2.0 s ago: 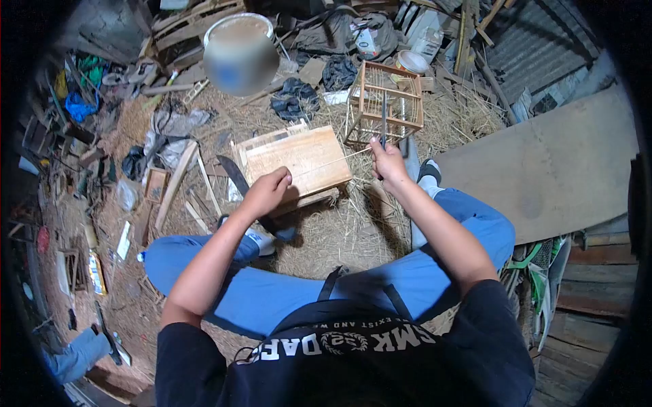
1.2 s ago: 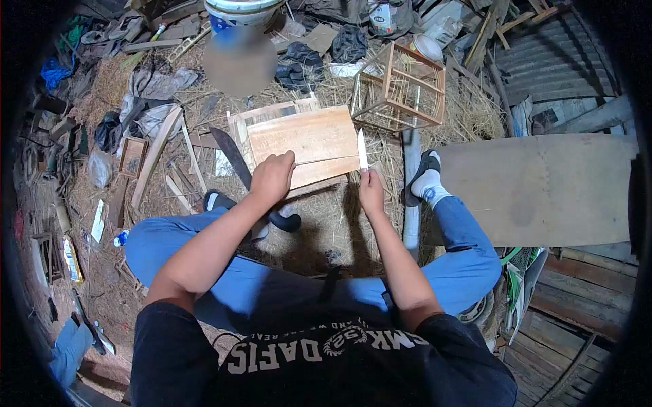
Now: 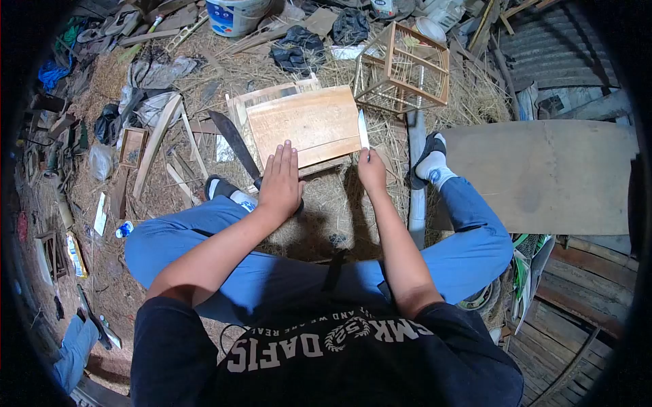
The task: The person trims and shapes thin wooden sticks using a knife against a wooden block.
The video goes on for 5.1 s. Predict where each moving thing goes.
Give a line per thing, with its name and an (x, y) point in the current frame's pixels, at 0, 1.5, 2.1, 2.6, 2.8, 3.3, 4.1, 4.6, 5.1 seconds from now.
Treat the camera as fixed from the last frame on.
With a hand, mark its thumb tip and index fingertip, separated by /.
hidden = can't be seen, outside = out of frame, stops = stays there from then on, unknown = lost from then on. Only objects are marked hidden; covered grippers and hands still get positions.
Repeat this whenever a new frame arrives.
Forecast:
small knife with black handle: (364, 137) (339, 143) (320, 152) (343, 144) (338, 145) (331, 146) (360, 137) stops
right hand: (365, 148)/(363, 155) (344, 154)/(344, 162) (325, 164)/(324, 172) (343, 156)/(343, 162) (341, 158)/(339, 162) (334, 158)/(335, 165) (361, 147)/(359, 155) (356, 151)/(355, 158) (359, 151)/(357, 161)

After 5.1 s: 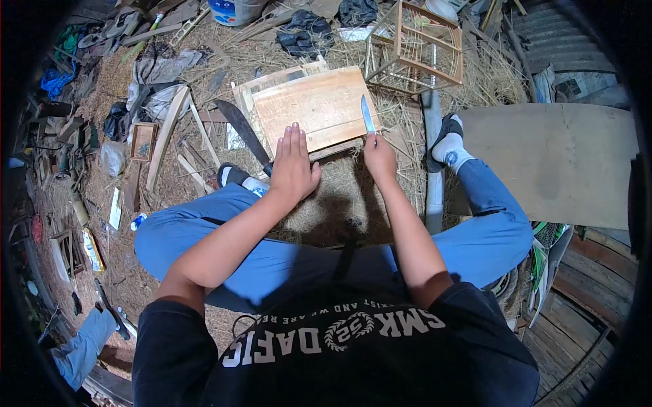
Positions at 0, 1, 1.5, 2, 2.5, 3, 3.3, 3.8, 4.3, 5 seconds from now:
small knife with black handle: (369, 122) (356, 126) (327, 137) (358, 127) (322, 139) (355, 127) (365, 124) (346, 128) (351, 127) (329, 137)
right hand: (370, 133)/(369, 143) (355, 139)/(355, 146) (333, 150)/(335, 155) (358, 138)/(356, 147) (330, 148)/(331, 153) (358, 137)/(359, 144) (365, 134)/(365, 142) (350, 140)/(351, 148) (351, 140)/(350, 148) (331, 148)/(333, 157)

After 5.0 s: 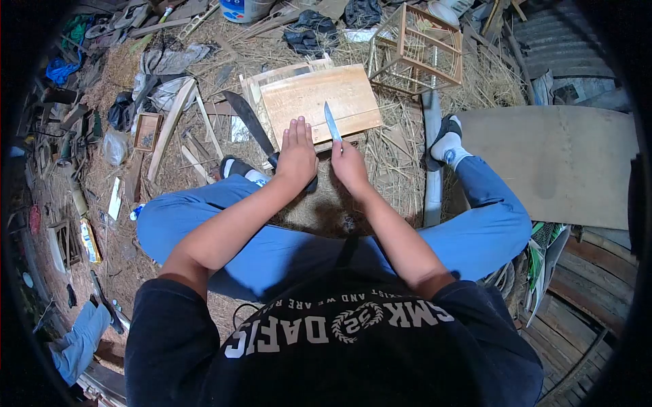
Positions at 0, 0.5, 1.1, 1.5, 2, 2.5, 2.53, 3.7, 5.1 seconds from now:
small knife with black handle: (334, 129) (357, 123) (358, 122) (358, 123) (343, 122) (342, 122) (349, 121) (407, 119) hidden
thin wooden stick: (336, 119) (336, 120) (336, 120) (337, 121) (337, 120) (336, 120) (336, 120) (337, 122) (515, 50)
left hand: (312, 155)/(305, 124) (314, 157)/(305, 125) (312, 158)/(305, 126) (314, 160)/(305, 126) (314, 160)/(305, 125) (317, 161)/(306, 125) (317, 161)/(306, 125) (315, 158)/(306, 126) (502, 74)/(497, 86)
right hand: (335, 139)/(336, 149) (351, 134)/(350, 143) (356, 133)/(356, 143) (357, 134)/(356, 139) (349, 132)/(349, 139) (347, 132)/(346, 141) (349, 132)/(349, 142) (396, 120)/(391, 132) (528, 76)/(520, 70)

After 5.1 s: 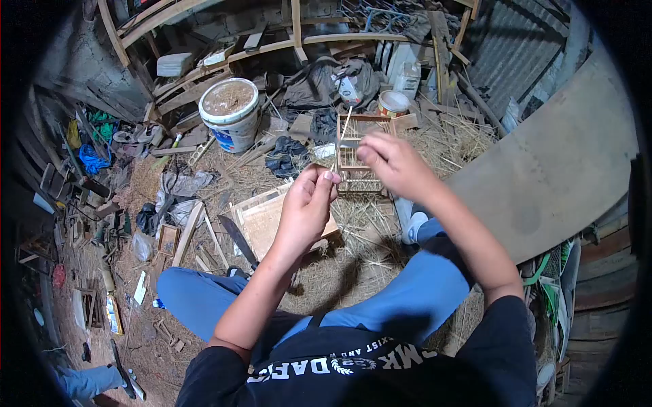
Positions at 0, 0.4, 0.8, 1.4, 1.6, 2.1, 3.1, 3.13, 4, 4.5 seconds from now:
small knife with black handle: hidden (354, 158) (374, 122) (349, 147) (367, 117) (334, 150) (345, 130) (337, 141) (327, 176) (339, 170)
thin wooden stick: (341, 140) (361, 128) (358, 126) (350, 123) (343, 130) (338, 133) (324, 150) (324, 149) (335, 143) (348, 141)
left hand: (330, 169)/(339, 177) (345, 162)/(351, 162) (347, 152)/(353, 164) (339, 151)/(346, 161) (334, 154)/(343, 163) (329, 163)/(336, 170) (315, 178)/(320, 181) (315, 178)/(320, 181) (328, 185)/(329, 180) (343, 179)/(345, 181)
right hand: (359, 153)/(364, 149) (371, 163)/(387, 163) (389, 133)/(396, 138) (365, 147)/(383, 148) (375, 127)/(388, 133) (351, 155)/(365, 153) (363, 137)/(373, 143) (358, 146)/(369, 149) (351, 181)/(366, 175) (364, 171)/(376, 165)

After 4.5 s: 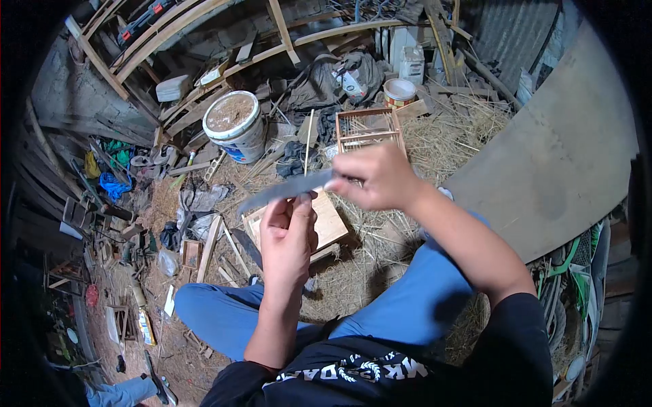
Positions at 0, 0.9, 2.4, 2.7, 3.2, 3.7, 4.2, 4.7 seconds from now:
small knife with black handle: (304, 184) (306, 144) (360, 144) (376, 132) (366, 129) (296, 212) (296, 208) (289, 204)
thin wooden stick: (308, 153) (285, 167) (263, 161) (318, 166) (303, 172) (316, 148) (305, 148) (291, 159)
left hand: (305, 195)/(312, 195) (283, 204)/(294, 207) (226, 166)/(232, 160) (241, 189)/(243, 189) (281, 211)/(287, 223) (297, 219)/(305, 228) (288, 214)/(297, 220) (276, 222)/(285, 227)
right hand: (329, 182)/(349, 172) (319, 165)/(344, 162) (340, 153)/(345, 156) (359, 145)/(366, 145) (355, 142)/(367, 123) (317, 217)/(336, 214) (312, 212)/(326, 208) (306, 210)/(320, 203)

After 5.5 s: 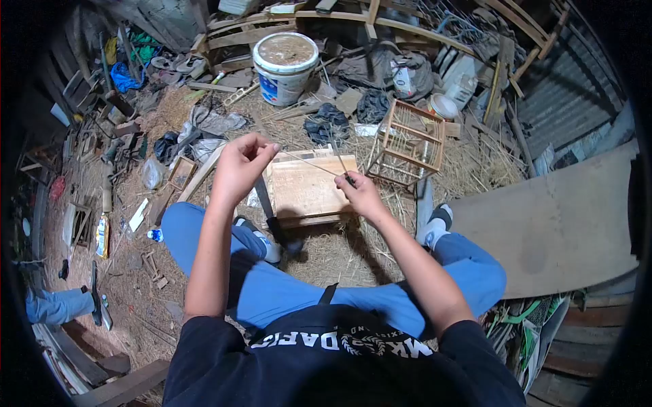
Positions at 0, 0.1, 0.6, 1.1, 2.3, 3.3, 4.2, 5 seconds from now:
small knife with black handle: (342, 165) (333, 163) (312, 168) (312, 188) (316, 190) (309, 187) (331, 196) (303, 184)
thin wooden stick: (310, 165) (304, 159) (300, 170) (307, 177) (310, 175) (310, 178) (297, 170) (251, 154)
left hand: (275, 148)/(271, 154) (272, 140)/(272, 142) (294, 162)/(291, 158) (296, 178)/(299, 170) (297, 173)/(299, 168) (294, 171)/(295, 167) (263, 152)/(265, 150) (202, 167)/(201, 170)
right hand: (335, 179)/(337, 186) (324, 178)/(325, 186) (316, 187)/(318, 187) (312, 204)/(315, 205) (316, 208)/(320, 208) (314, 208)/(319, 209) (331, 213)/(336, 214) (316, 195)/(316, 185)

